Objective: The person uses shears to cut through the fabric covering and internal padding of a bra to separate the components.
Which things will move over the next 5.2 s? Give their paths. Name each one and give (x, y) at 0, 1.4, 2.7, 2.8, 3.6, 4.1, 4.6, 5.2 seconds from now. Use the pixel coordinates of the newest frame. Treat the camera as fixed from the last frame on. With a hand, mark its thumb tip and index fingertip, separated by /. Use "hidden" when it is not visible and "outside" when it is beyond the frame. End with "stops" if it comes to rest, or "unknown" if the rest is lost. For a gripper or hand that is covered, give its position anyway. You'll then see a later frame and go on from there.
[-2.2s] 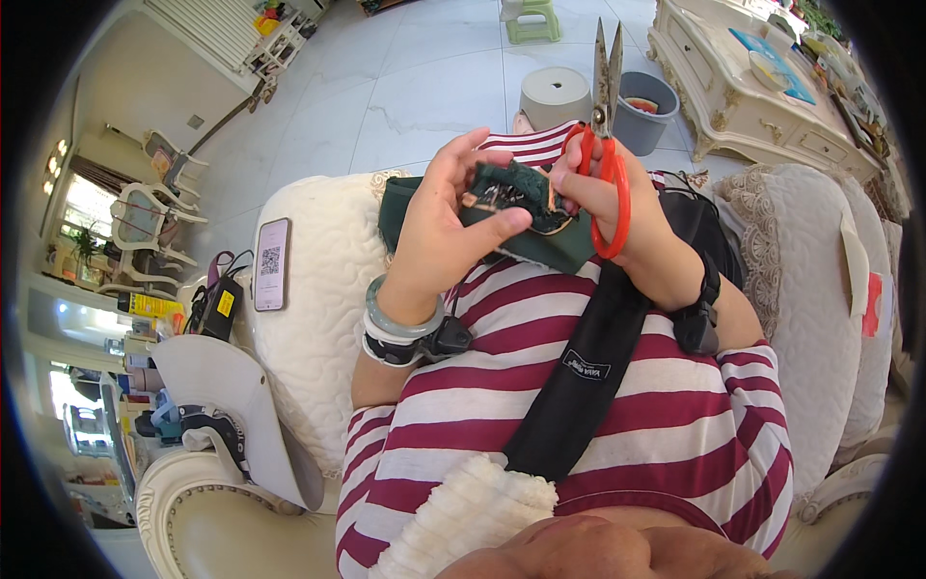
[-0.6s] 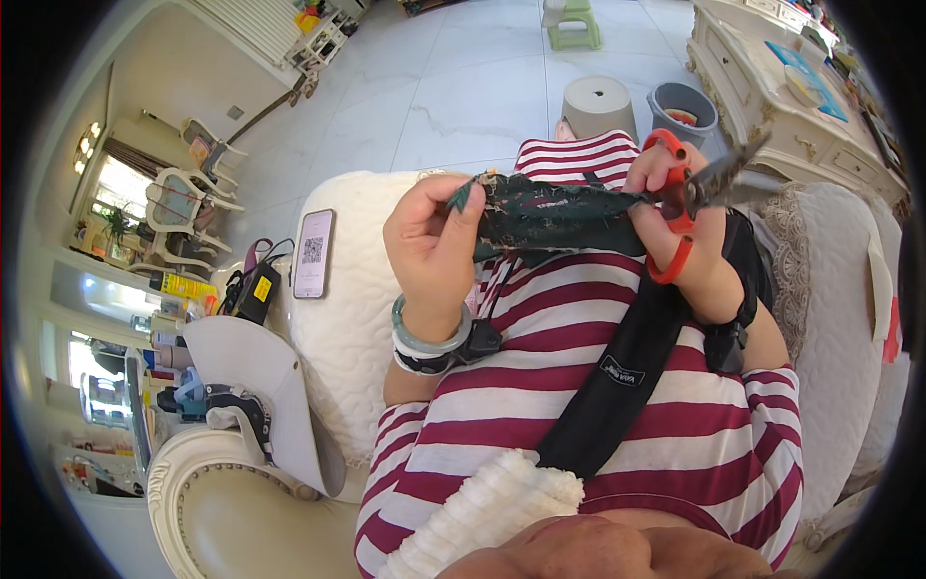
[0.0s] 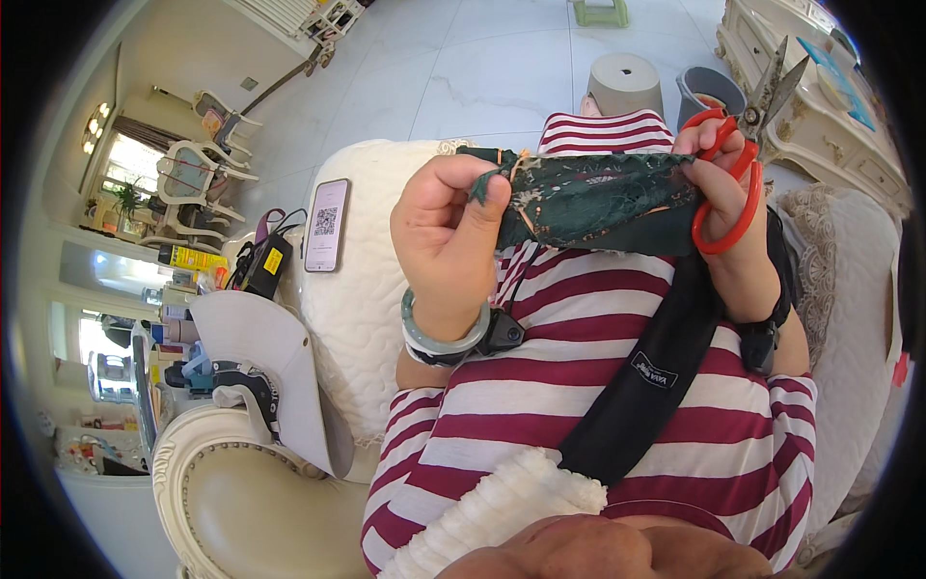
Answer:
red-handled shears: (744, 142) (615, 167) (646, 187) (646, 184) (551, 45) outside (706, 8) (716, 46)
dark green padded bra: (590, 203) (557, 221) (562, 219) (567, 220) (540, 172) (600, 124) (603, 147) (609, 188)
left hand: (493, 177)/(496, 177) (519, 219)/(530, 234) (528, 248)/(522, 253) (526, 249)/(519, 255) (456, 101)/(451, 100) (549, 109)/(568, 102) (559, 183)/(574, 158) (603, 161)/(616, 140)
right hand: (693, 172)/(701, 143) (575, 243)/(592, 207) (625, 229)/(639, 189) (632, 223)/(641, 185) (528, 147)/(529, 97) (585, 26)/(611, 4) (654, 25)/(675, 22) (645, 91)/(670, 70)

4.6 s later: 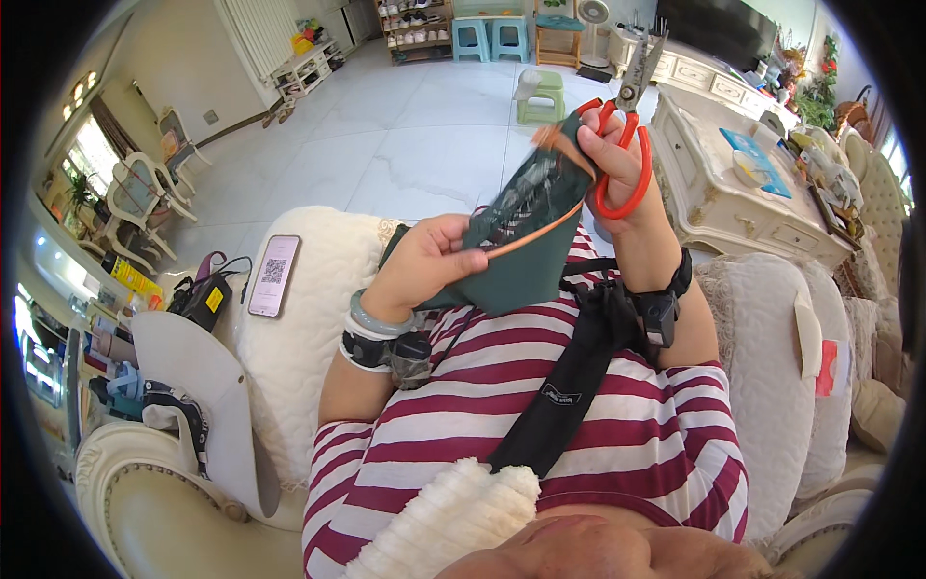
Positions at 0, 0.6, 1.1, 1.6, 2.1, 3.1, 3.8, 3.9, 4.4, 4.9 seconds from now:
red-handled shears: (624, 119) (623, 151) (621, 174) (686, 106) (729, 142) (731, 177) (545, 234) (560, 213) (626, 137) (632, 189)
dark green padded bra: (524, 232) (527, 262) (503, 267) (537, 239) (561, 248) (521, 264) (496, 272) (490, 250) (475, 178) (494, 222)
left hand: (485, 260)/(499, 240) (524, 241)/(535, 225) (480, 209)/(499, 226) (473, 249)/(472, 248) (435, 293)/(431, 252) (437, 223)/(444, 216) (471, 306)/(470, 302) (476, 319)/(474, 311) (440, 246)/(457, 202) (385, 232)/(421, 217)
right hand: (579, 134)/(596, 131) (563, 187)/(584, 170) (553, 217)/(584, 191) (636, 128)/(645, 119) (702, 153)/(710, 149) (710, 179)/(708, 184) (525, 243)/(520, 260) (530, 243)/(539, 237) (547, 185)/(577, 156) (570, 229)/(594, 204)

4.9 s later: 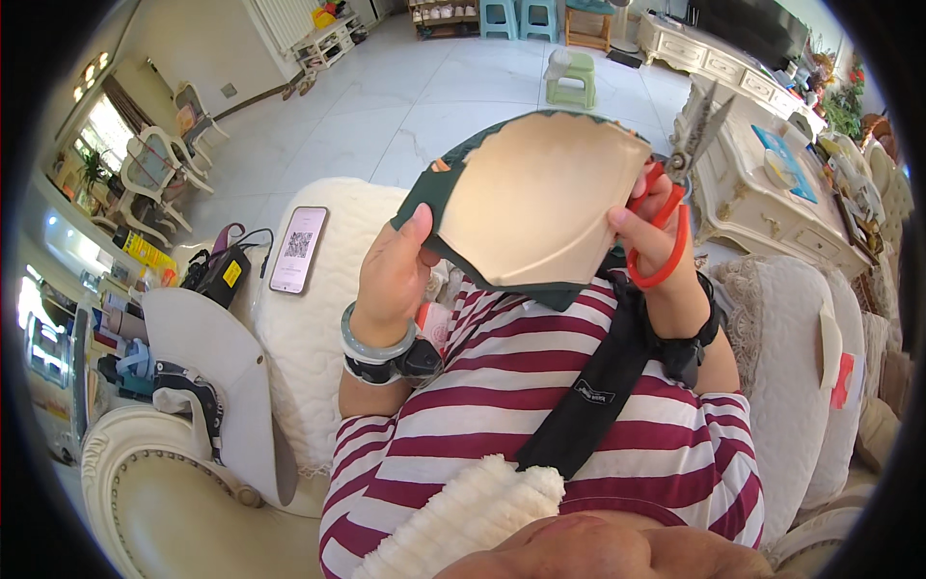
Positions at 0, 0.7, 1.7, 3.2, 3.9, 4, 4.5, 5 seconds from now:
red-handled shears: (674, 179) (713, 179) (707, 182) (562, 174) (554, 229) (549, 231) (639, 236) (731, 227)
dark green padded bra: (532, 203) (562, 223) (563, 207) (527, 252) (516, 268) (515, 271) (543, 270) (577, 238)
left hand: (417, 207)/(455, 193) (502, 266)/(489, 239) (483, 212)/(465, 196) (490, 252)/(480, 265) (497, 255)/(489, 228) (493, 253)/(488, 226) (473, 240)/(486, 250) (498, 205)/(523, 215)
right hand: (610, 215)/(634, 191) (644, 205)/(665, 184) (633, 204)/(658, 168) (544, 203)/(554, 183) (535, 252)/(551, 231) (534, 250)/(555, 231) (598, 291)/(608, 226) (690, 262)/(693, 211)

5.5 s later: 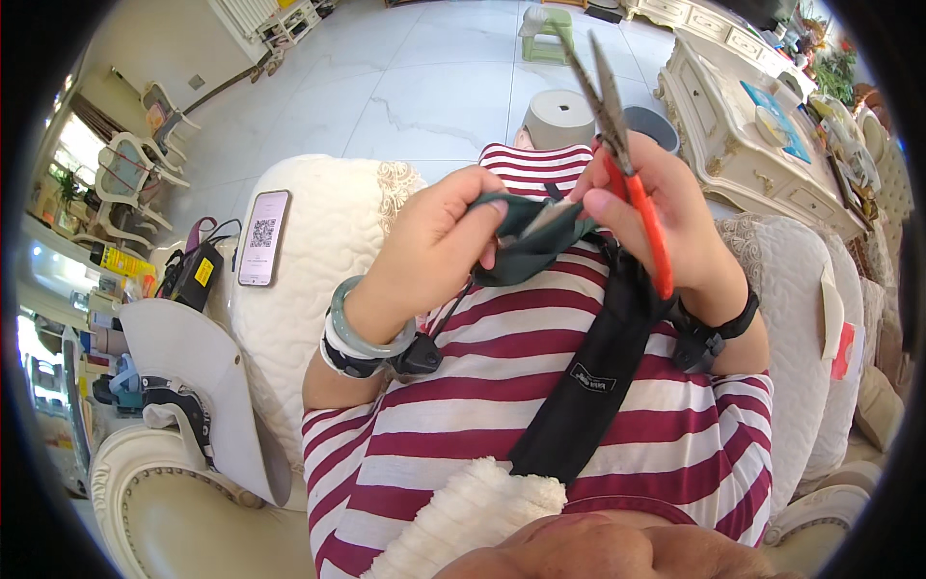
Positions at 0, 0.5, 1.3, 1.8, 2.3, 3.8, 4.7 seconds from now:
red-handled shears: (627, 166) (617, 200) (653, 195) (604, 329) (606, 332) (594, 233) (538, 285)
dark green padded bra: (535, 232) (537, 226) (531, 259) (521, 255) (518, 256) (510, 279) (514, 276)
left hand: (500, 212)/(510, 211) (530, 207)/(538, 242) (482, 245)/(478, 234) (472, 264)/(455, 266) (475, 275)/(438, 297) (481, 292)/(482, 275) (477, 306)/(501, 278)
right hand: (584, 203)/(602, 192) (563, 231)/(587, 189) (604, 272)/(615, 199) (608, 412)/(624, 335) (619, 410)/(629, 350) (537, 316)/(550, 272) (524, 311)/(551, 268)

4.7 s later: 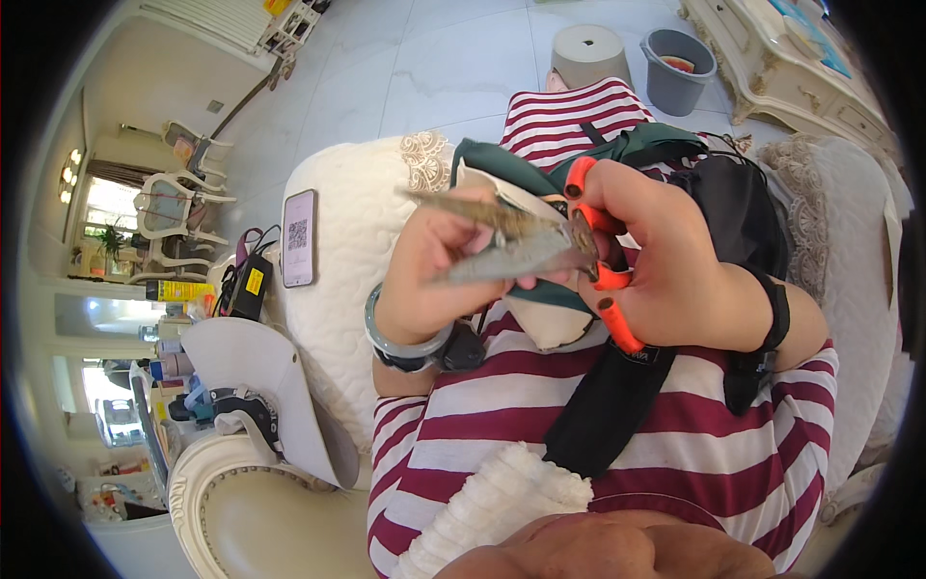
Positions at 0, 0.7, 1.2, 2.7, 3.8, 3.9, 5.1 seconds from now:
red-handled shears: (576, 246) (673, 211) (705, 334) (670, 330) (652, 125) (649, 119) (682, 285)
dark green padded bra: (547, 239) (504, 199) (482, 171) (493, 184) (530, 226) (531, 227) (580, 214)
left hand: (510, 277)/(533, 243) (468, 223)/(512, 210) (490, 231)/(492, 199) (503, 242)/(498, 208) (533, 198)/(498, 148) (533, 197)/(490, 147) (499, 163)/(493, 170)
right hand: (565, 276)/(587, 225) (683, 363)/(636, 217) (772, 471)/(702, 357) (721, 429)/(686, 365) (589, 197)/(612, 146) (589, 201)/(615, 150) (729, 372)/(706, 354)

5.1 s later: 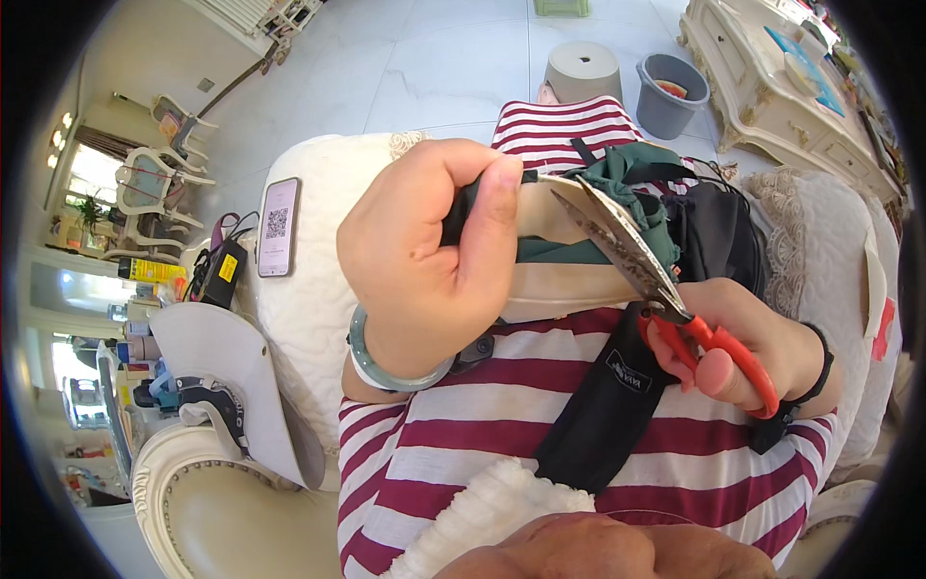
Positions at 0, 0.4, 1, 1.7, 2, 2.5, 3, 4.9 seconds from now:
red-handled shears: (670, 301) (663, 311) (666, 307) (662, 313) (661, 313) (681, 263) (654, 311) (652, 315)
dark green padded bra: (579, 224) (573, 240) (586, 235) (584, 235) (583, 235) (595, 243) (586, 236) hidden
left hand: (505, 167)/(498, 173) (499, 185)/(496, 190) (513, 210)/(504, 213) unknown
right hand: (717, 383)/(687, 369) (709, 407)/(683, 372) (710, 398)/(673, 359) (711, 388)/(687, 369) (716, 386)/(684, 370) (752, 303)/(680, 349) (719, 378)/(681, 378) (721, 380)/(681, 379)

